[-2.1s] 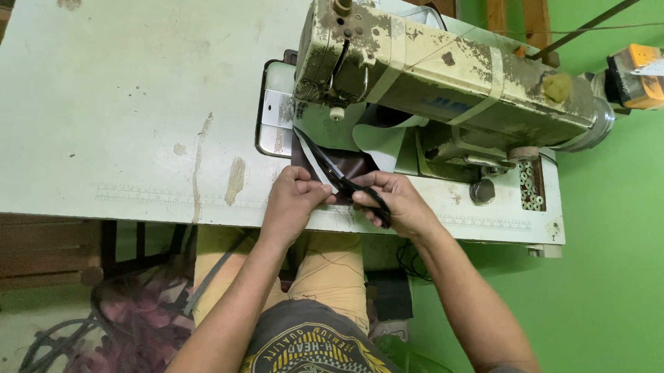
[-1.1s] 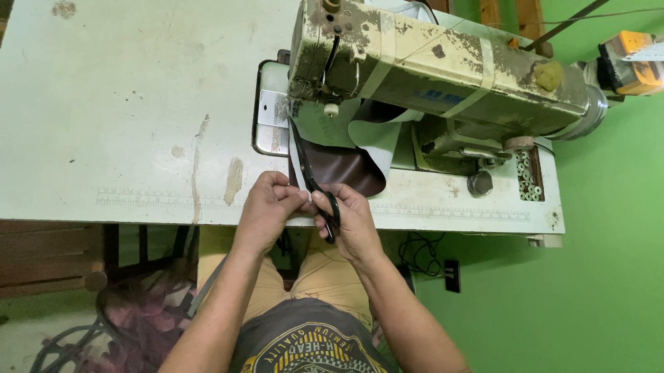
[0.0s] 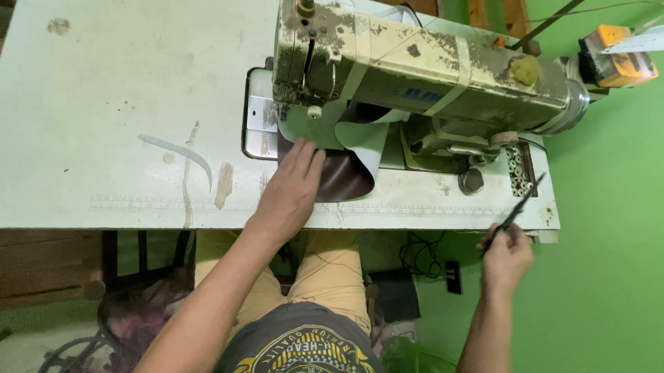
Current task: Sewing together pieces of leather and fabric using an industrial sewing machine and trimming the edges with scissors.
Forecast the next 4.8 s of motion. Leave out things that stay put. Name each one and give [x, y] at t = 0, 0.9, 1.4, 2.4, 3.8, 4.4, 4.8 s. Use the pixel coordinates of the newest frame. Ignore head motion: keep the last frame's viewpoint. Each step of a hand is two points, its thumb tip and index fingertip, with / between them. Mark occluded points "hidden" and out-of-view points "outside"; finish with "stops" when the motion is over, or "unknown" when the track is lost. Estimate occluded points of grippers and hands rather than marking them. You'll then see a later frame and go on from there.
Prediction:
black scissors: [513, 216] [509, 192] stops
left hand: [290, 181]/[322, 152] [321, 148]/[321, 131] [323, 153]/[323, 131] [315, 140]/[319, 123] [315, 140]/[319, 124] [320, 146]/[326, 138] [308, 154]/[319, 147]
right hand: [499, 231]/[509, 223] [559, 156]/[577, 148] [569, 70]/[579, 96] [585, 96]/[577, 108] [549, 135]/[556, 136] [334, 198]/[338, 180] [340, 194]/[345, 176]

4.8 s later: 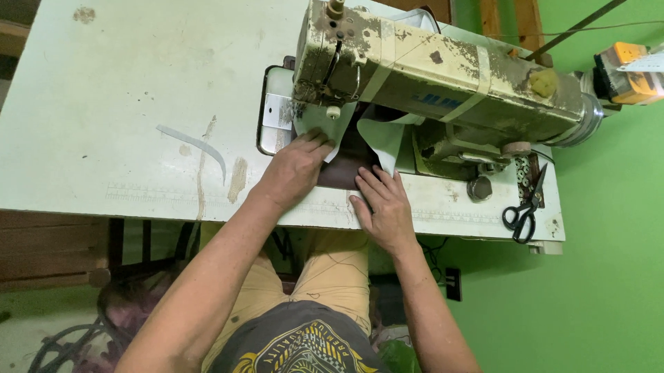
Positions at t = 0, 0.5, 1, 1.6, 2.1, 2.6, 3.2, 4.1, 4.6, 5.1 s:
left hand: [321, 155]/[333, 148] [315, 157]/[334, 145] [314, 150]/[335, 140] [313, 149]/[335, 141] [315, 147]/[335, 141] [314, 147]/[334, 137] [318, 146]/[334, 139] [305, 161]/[319, 153] [305, 159]/[319, 154] [306, 162]/[324, 150]
right hand: [350, 196]/[356, 178] [629, 118]/[632, 125] [592, 122]/[579, 134] [594, 118]/[590, 118] [598, 106]/[591, 109] [595, 122]/[585, 124] [560, 144]/[552, 144] [347, 196]/[353, 174] [448, 171]/[444, 160] [607, 109]/[590, 125]

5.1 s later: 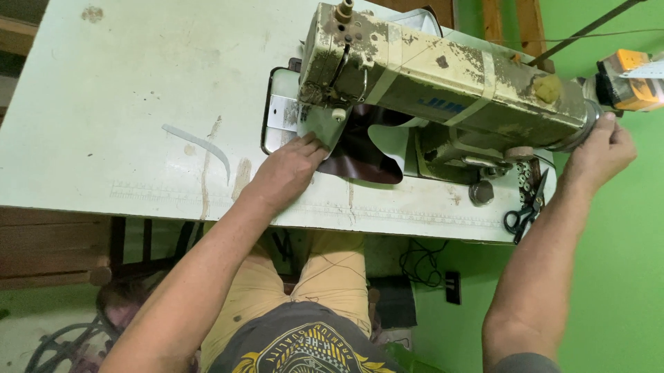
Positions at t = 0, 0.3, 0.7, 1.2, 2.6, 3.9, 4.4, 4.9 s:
brown leather piece with pale backing: [352, 141] [352, 140] [355, 136] [355, 135] [354, 128] stops
left hand: [311, 163]/[328, 152] [316, 161]/[330, 148] [307, 144]/[326, 138] [307, 144]/[326, 137] [347, 172]/[350, 150] [344, 160]/[348, 155] [341, 162]/[343, 158] [340, 161]/[343, 159]
right hand: [611, 117]/[593, 132] [610, 121]/[597, 142] [608, 126]/[590, 123] [576, 156]/[571, 152] [362, 144]/[362, 157] [360, 152]/[355, 157] stops

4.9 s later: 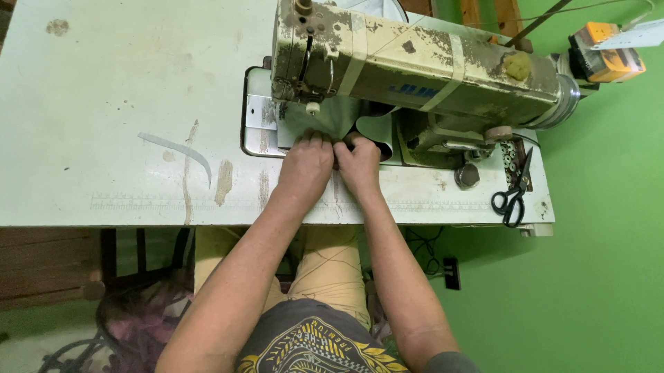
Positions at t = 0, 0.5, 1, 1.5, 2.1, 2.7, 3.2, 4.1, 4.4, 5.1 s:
brown leather piece with pale backing: [337, 120] [335, 119] [334, 116] [334, 115] [335, 115] [338, 110] [342, 112] [349, 112] [341, 108] [248, 28]
left hand: [321, 155]/[324, 153] [316, 153]/[322, 138] [317, 151]/[325, 136] [321, 151]/[325, 145] [321, 148]/[323, 142] [317, 144]/[319, 148] [319, 120]/[325, 115] [321, 130]/[325, 142] [317, 144]/[318, 149] [226, 100]/[271, 80]
right hand: [338, 146]/[336, 153] [330, 155]/[337, 152] [334, 150]/[340, 154] [332, 146]/[334, 150] [330, 143]/[335, 151] [337, 140]/[335, 135] [420, 138]/[423, 132] [413, 168]/[442, 144] [334, 135]/[359, 121] [293, 88]/[296, 60]

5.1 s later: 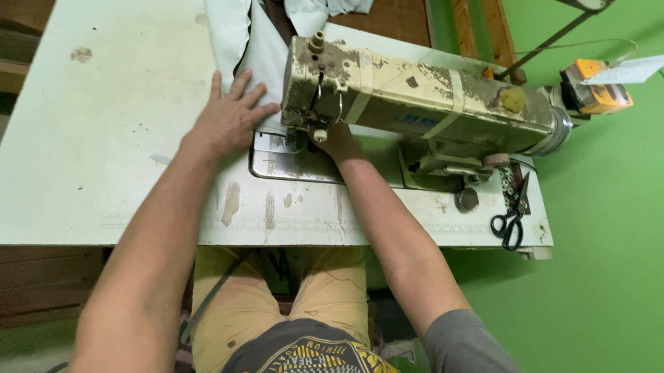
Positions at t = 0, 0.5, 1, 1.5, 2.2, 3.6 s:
black scissors: [516, 212] [516, 212] [516, 212] [516, 212] [516, 212] [531, 229]
brown leather piece with pale backing: [261, 57] [200, 68] [153, 96] [145, 96] [115, 120] [96, 125]
left hand: [237, 123]/[281, 105] [260, 162]/[236, 150] [246, 175]/[252, 150] [222, 184]/[244, 155] [177, 221]/[194, 215] [203, 198]/[203, 194]
right hand: [301, 112]/[304, 86] [473, 162]/[469, 164] [579, 111]/[574, 110] [571, 135]/[554, 147] [570, 101]/[559, 123] [504, 258]/[511, 228]

